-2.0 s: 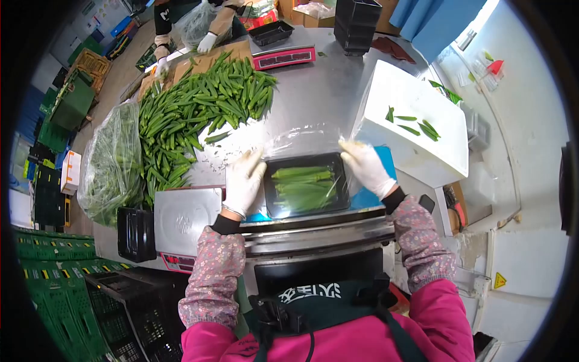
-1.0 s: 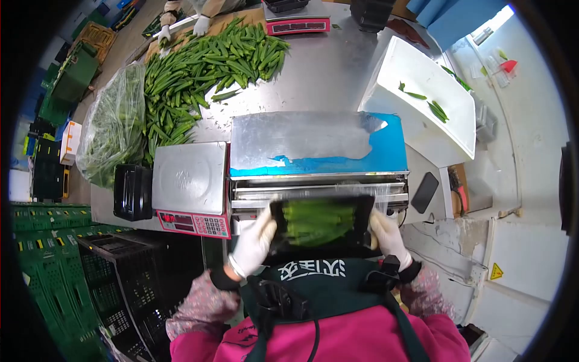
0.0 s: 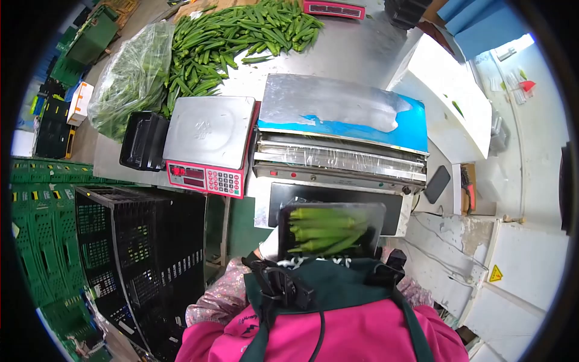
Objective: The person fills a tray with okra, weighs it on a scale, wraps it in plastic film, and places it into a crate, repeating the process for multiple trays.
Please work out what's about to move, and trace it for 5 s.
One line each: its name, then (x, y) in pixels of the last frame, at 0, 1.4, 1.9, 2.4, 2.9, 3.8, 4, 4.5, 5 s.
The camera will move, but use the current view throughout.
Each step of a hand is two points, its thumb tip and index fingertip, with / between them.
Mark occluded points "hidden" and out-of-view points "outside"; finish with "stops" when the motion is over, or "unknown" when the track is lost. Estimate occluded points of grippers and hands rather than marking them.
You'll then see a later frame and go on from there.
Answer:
black plastic tray of okra: (327, 232) (99, 282) (147, 279) hidden hidden hidden hidden hidden hidden
black plastic tray: (145, 141) (145, 141) (145, 141) (145, 141) (145, 141) (193, 113) (204, 116) (211, 119) (210, 122)
handful of green okra: hidden hidden hidden hidden (303, 34) (310, 47) (304, 46) (207, 97) (210, 124)
left hand: (293, 240)/(304, 226) (88, 297)/(88, 289) (136, 291)/(143, 295) (101, 261)/(96, 262) (142, 160)/(136, 155) (189, 140)/(187, 136) (205, 146)/(197, 133) (190, 143)/(172, 125) (177, 162)/(163, 152)
right hand: (345, 231)/(341, 229) (192, 164)/(189, 154) (221, 156)/(222, 153) (267, 97)/(264, 94) (299, 32)/(321, 34) (305, 52)/(310, 47) (299, 50)/(301, 42) (220, 92)/(194, 72) (286, 60)/(300, 57)

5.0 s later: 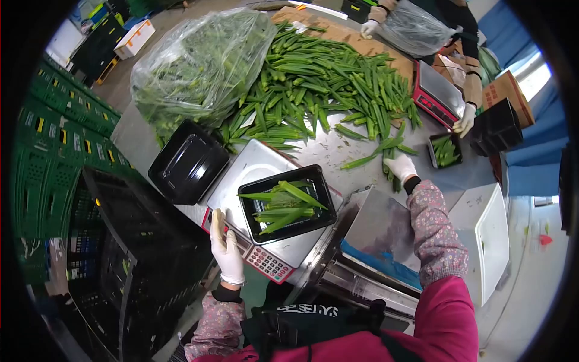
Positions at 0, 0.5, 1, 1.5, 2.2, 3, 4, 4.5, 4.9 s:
black plastic tray: (287, 205) (287, 205) (287, 205) (287, 205) (287, 205) (290, 198) (416, 256) stops
handful of green okra: (284, 206) (284, 206) (284, 206) (284, 206) (284, 206) (288, 203) (406, 251) stops
a few green okra pods: (394, 170) (388, 154) (303, 186) (289, 202) (289, 202) (299, 193) hidden hidden hidden
single okra pod: hidden hidden (237, 201) (292, 248) hidden hidden hidden hidden hidden
clear plastic wrap film: hidden hidden hidden hidden hidden hidden (385, 292) (390, 315) (429, 233)
left hand: (232, 233)/(217, 211) (277, 201)/(277, 193) (228, 216)/(227, 213) (288, 262)/(285, 258) (273, 221)/(252, 197) (256, 228)/(249, 215) (358, 281)/(353, 259) (355, 329)/(361, 323) (426, 233)/(429, 218)
right hand: (383, 159)/(393, 159) (382, 164)/(393, 159) (334, 195)/(321, 180) (297, 252)/(294, 240) (435, 209)/(432, 196) (331, 199)/(333, 190) (432, 310)/(445, 310) (432, 343)/(430, 338) (462, 261)/(469, 250)

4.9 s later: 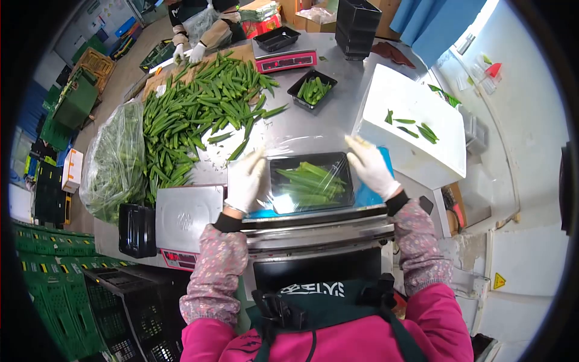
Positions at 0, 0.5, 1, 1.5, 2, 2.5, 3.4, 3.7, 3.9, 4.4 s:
black plastic tray: (311, 183) (312, 189) (319, 253) (313, 289) (318, 289) (277, 301) outside outside outside hidden
handful of green okra: (310, 185) (311, 193) (317, 246) (315, 290) (318, 288) (282, 296) outside outside outside hidden
clear plastic wrap film: (306, 158) (310, 186) (319, 243) (309, 234) (309, 234) hidden hidden hidden hidden hidden
left hand: (265, 163)/(263, 150) (270, 180)/(268, 170) (273, 251)/(269, 234) (260, 294)/(263, 289) (278, 297)/(290, 287) (231, 315)/(238, 299) outside outside outside (153, 350)/(149, 345)
right hand: (351, 154)/(349, 140) (353, 169)/(353, 163) (366, 245)/(360, 235) (364, 287)/(359, 284) (330, 287)/(330, 282) (273, 305)/(258, 285) (163, 300)/(157, 283) (201, 273)/(204, 259) (206, 270)/(207, 259) (219, 283)/(218, 278)

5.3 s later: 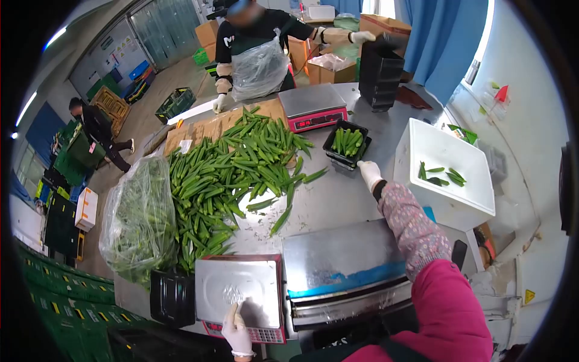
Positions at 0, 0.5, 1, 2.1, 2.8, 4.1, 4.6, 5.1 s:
black plastic tray of okra: (346, 142) (348, 152) (346, 182) (387, 263) (387, 263) (392, 313) (379, 351) (373, 338)
clear plastic wrap film: hidden hidden hidden (372, 302) (395, 260) (384, 301) (369, 297) (369, 297)
left hand: (237, 314)/(235, 306) (241, 302)/(241, 293) (248, 309)/(246, 299) (332, 314)/(304, 302) (336, 290)/(321, 258) (351, 319)/(347, 300) (326, 356)/(329, 350) (348, 356)/(357, 348)
right hand: (357, 161)/(359, 166) (359, 170)/(360, 171) (370, 184)/(366, 184) (426, 282)/(441, 269) (470, 249)/(465, 236) (429, 295)/(421, 285) (426, 326)/(419, 322) (411, 329)/(410, 327)

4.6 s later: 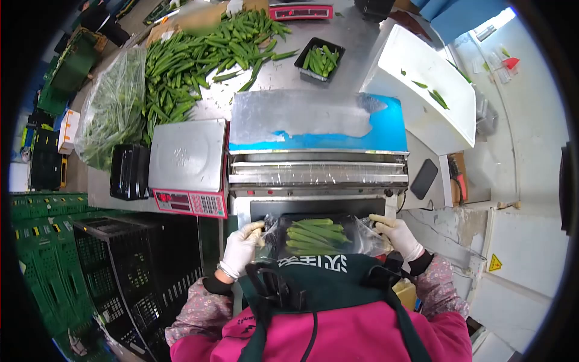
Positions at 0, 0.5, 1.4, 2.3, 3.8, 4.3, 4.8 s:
black plastic tray of okra: (317, 237) (320, 232) (213, 236) (110, 249) hidden hidden hidden
black plastic tray of okra: (319, 60) (319, 60) (319, 60) (319, 60) (307, 79) (328, 125) (328, 123)
left hand: (260, 232)/(264, 226) (284, 238)/(296, 231) (178, 250)/(188, 234) (105, 268)/(106, 260) (202, 149)/(203, 136) (293, 141)/(287, 125) (293, 141)/(287, 126)
right hand: (376, 226)/(369, 220) (364, 242)/(364, 240) (234, 212)/(234, 209) (218, 175)/(220, 176) (336, 68)/(331, 63) (358, 101)/(348, 85) (329, 126)/(328, 113)

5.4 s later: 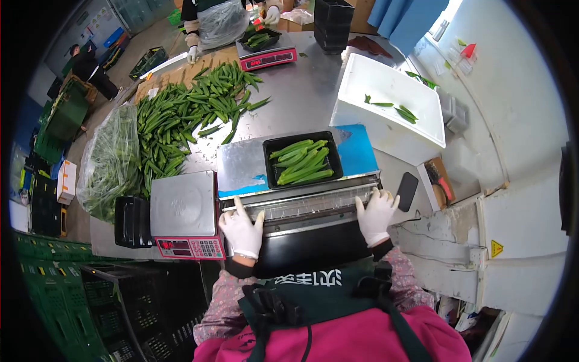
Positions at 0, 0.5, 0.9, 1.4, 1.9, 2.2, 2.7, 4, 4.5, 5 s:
black plastic tray of okra: (302, 160) (302, 160) (302, 160) (301, 164) (309, 212) (312, 245) (310, 269) (139, 276) (131, 330) (131, 322)
clear plastic wrap film: (308, 206) (311, 234) (298, 142) (299, 164) (309, 207) (303, 210) (299, 206) hidden hidden hidden
left hand: (260, 213)/(235, 195) (232, 249)/(243, 243) (259, 144)/(259, 135) (262, 153)/(261, 146) (265, 214)/(261, 198) (275, 252)/(270, 238) (284, 278)/(289, 277) (124, 312)/(128, 305) (129, 346)/(133, 343) (109, 335)/(105, 334)
right hand: (360, 196)/(375, 186) (390, 226)/(385, 223) (333, 128)/(329, 119) (338, 139)/(336, 139) (354, 200)/(346, 193) (351, 236)/(348, 223) (338, 269)/(334, 265) (162, 259)/(159, 239) (180, 236)/(187, 228) (208, 228)/(211, 221)

